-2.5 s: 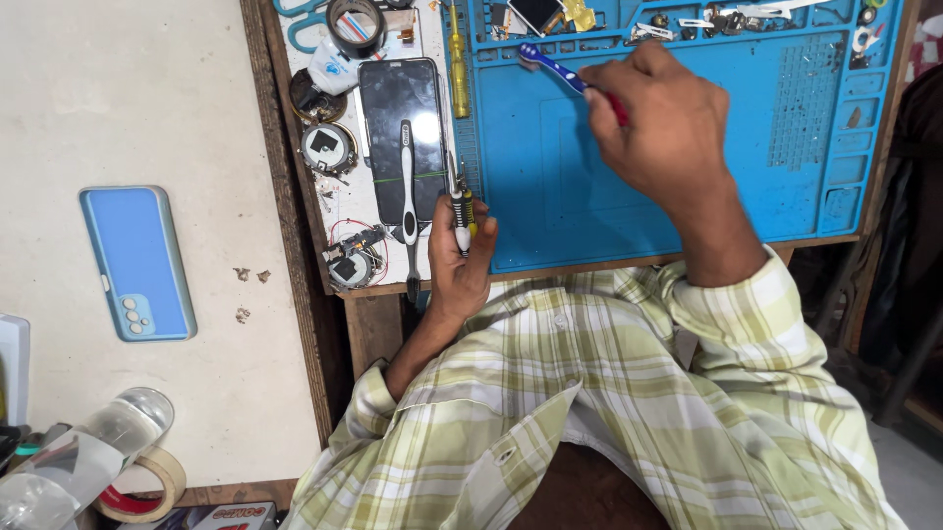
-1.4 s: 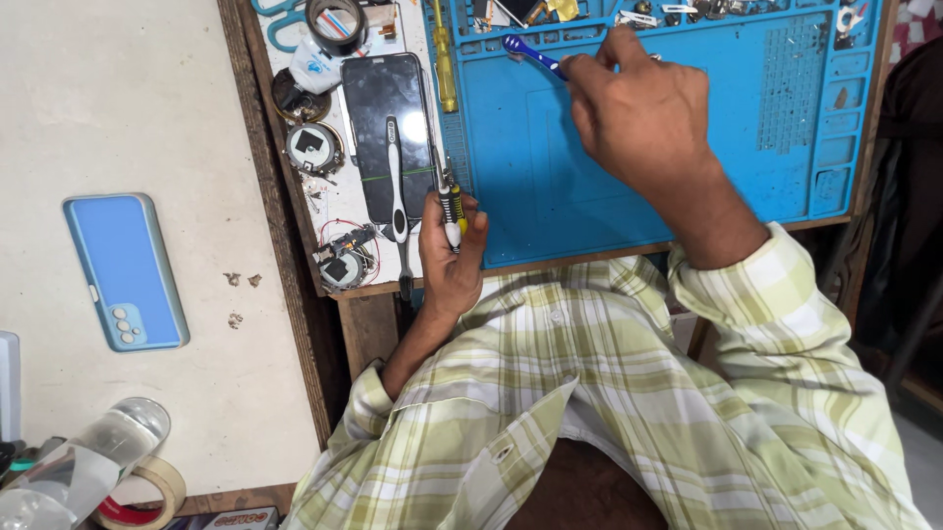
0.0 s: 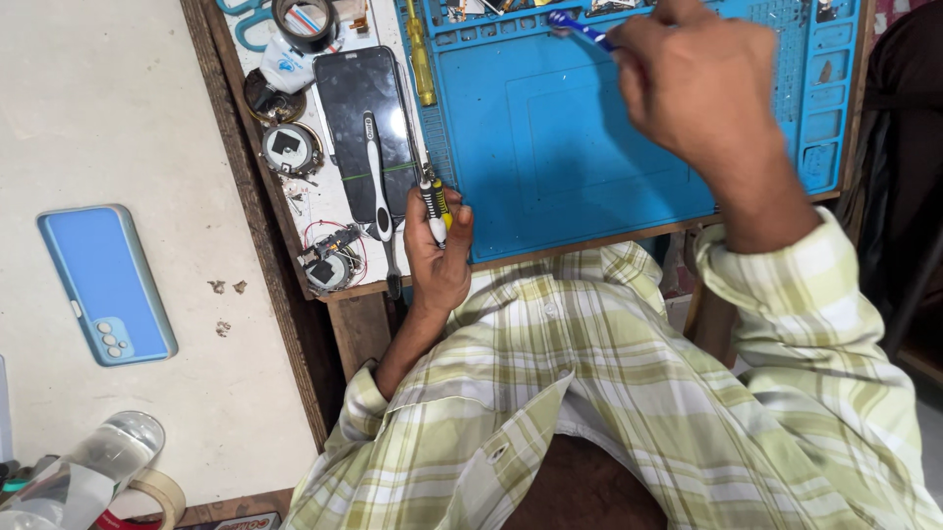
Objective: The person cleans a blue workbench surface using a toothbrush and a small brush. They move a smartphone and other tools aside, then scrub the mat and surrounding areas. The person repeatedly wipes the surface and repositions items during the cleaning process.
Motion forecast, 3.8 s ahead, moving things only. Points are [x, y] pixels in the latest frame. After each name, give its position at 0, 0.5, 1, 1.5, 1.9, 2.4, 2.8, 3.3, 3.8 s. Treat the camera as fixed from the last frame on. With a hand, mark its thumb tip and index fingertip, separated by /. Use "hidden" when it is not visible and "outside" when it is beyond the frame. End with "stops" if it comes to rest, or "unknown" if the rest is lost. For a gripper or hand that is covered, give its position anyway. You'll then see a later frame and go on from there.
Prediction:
blue and pink toothbrush: [604, 41] [616, 33] [600, 5] [580, 24] [582, 54] [608, 51] [594, 47] [596, 22] [619, 12]
left hand: [467, 210]/[459, 202] [464, 207]/[456, 200] [460, 199]/[451, 189] [457, 193]/[454, 191] [457, 205]/[452, 200] stops
right hand: [644, 58]/[634, 45] [655, 54]/[649, 50] [620, 45]/[624, 39] [622, 52]/[617, 38] [607, 77]/[604, 62] [628, 77]/[629, 66] [627, 66]/[623, 53] [636, 27]/[635, 30] [665, 5]/[671, 9]

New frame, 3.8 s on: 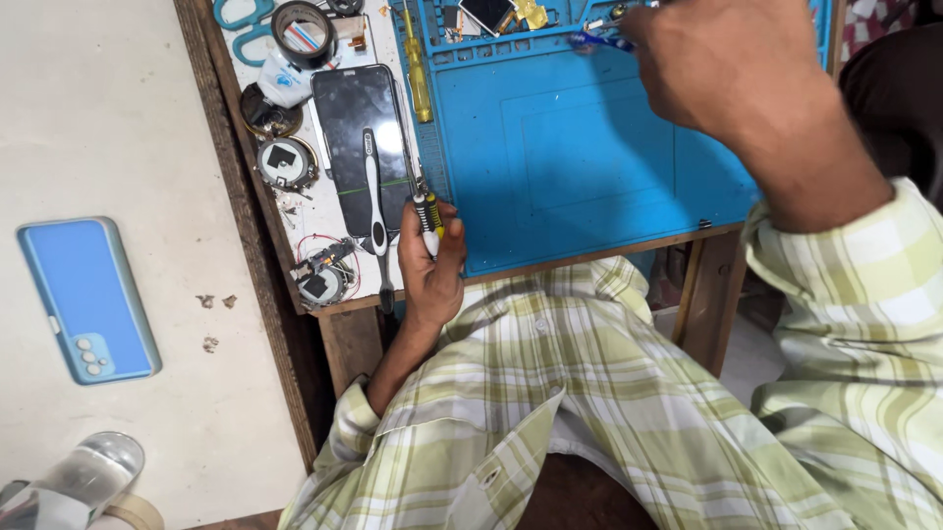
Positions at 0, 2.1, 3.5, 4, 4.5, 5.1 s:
blue and pink toothbrush: [616, 43] [569, 41] [516, 50] hidden hidden [577, 99]
right hand: [660, 39]/[665, 43] [598, 52]/[598, 26] [538, 65]/[534, 41] unknown

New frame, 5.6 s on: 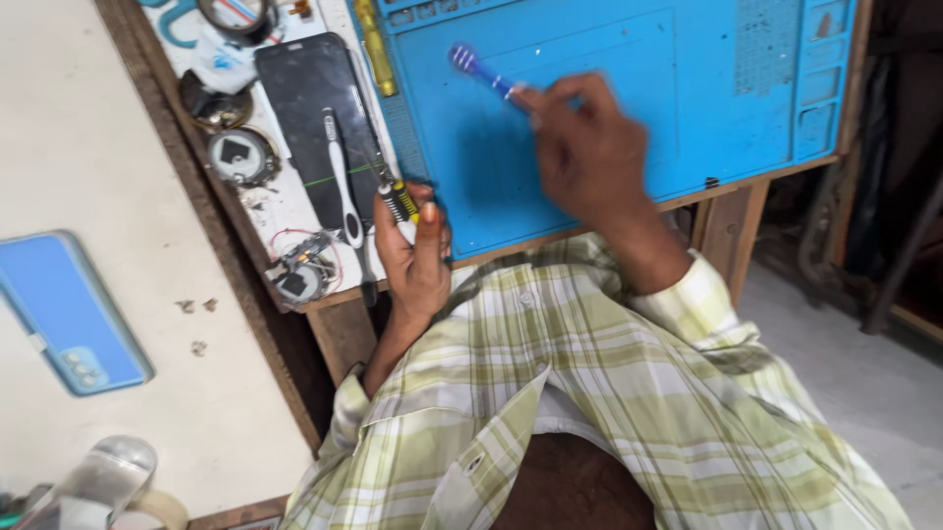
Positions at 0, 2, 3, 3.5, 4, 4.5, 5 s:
blue and pink toothbrush: [510, 91] hidden [444, 126] [797, 25] [798, 43] [789, 63] [749, 82]
bunch of white and yellow screwdrivers: [398, 202] [402, 188] [377, 201] [365, 192] [359, 201] stops
left hand: [429, 208]/[428, 198] [431, 195]/[433, 182] [408, 206]/[402, 194] [397, 198]/[390, 183] [390, 208]/[384, 193] stops

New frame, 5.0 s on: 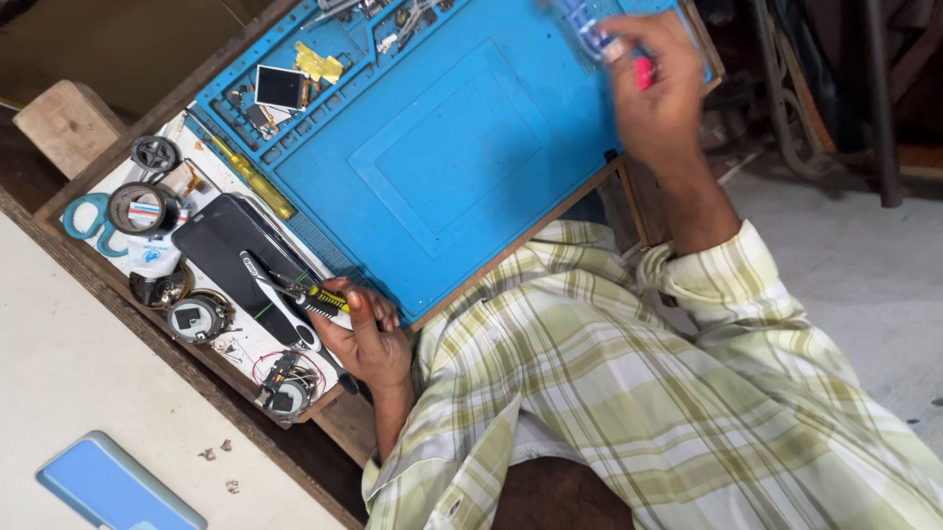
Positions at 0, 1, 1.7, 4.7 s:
blue and pink toothbrush: [609, 47] [729, 67] [558, 209] [624, 48]
right hand: [620, 51]/[613, 41] [674, 71]/[687, 40] [583, 217]/[585, 200] [626, 78]/[627, 64]

